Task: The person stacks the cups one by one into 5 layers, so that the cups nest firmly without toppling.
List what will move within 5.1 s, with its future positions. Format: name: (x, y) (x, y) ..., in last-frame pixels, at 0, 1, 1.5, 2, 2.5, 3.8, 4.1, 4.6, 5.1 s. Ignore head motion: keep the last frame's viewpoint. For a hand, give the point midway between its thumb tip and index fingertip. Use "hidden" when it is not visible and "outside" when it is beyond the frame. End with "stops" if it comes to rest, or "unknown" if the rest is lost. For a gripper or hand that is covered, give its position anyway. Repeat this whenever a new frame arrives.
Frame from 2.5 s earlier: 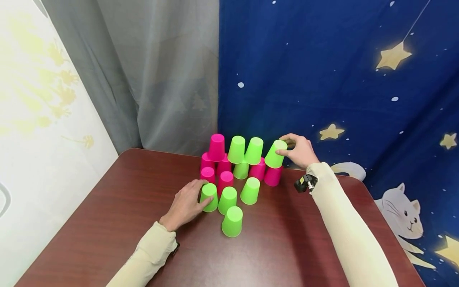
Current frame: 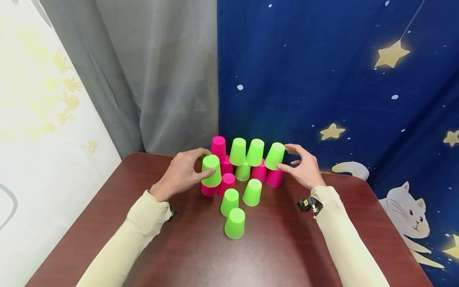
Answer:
green plastic cup: (211, 171) (226, 132) stops
green plastic cup: (252, 192) (252, 192) (252, 192) (252, 192) (253, 192) (255, 177) (255, 170) (252, 153) (254, 133)
left hand: (208, 164) (223, 122) (225, 118) (225, 120) (215, 125) (223, 196) (226, 198) stops
right hand: (278, 155) (251, 179) (247, 185) (248, 186) (248, 187) (250, 171) (250, 163) (249, 144) (249, 124)

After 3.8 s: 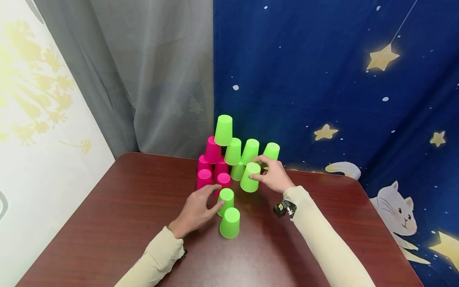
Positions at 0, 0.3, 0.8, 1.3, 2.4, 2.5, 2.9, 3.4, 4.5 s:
green plastic cup: (250, 177) (251, 170) (248, 153) (249, 133) (244, 131) stops
green plastic cup: (226, 201) (226, 201) (226, 201) (226, 201) (226, 201) (226, 201) (227, 201) (226, 200) (236, 177)
left hand: (219, 196) (222, 198) (222, 198) (222, 197) (223, 198) (223, 198) (223, 198) (223, 195) (234, 171)
right hand: (246, 170) (246, 163) (244, 144) (244, 124) (240, 120) (241, 120) (244, 125) (251, 126) (239, 197)

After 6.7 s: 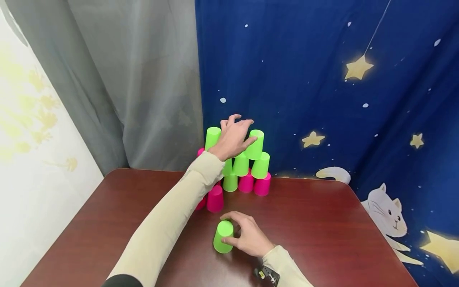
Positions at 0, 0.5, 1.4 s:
green plastic cup: (224, 237) (226, 232) (238, 194)
left hand: (251, 129) (202, 157) (193, 188)
right hand: (216, 231) (219, 227) (231, 188)

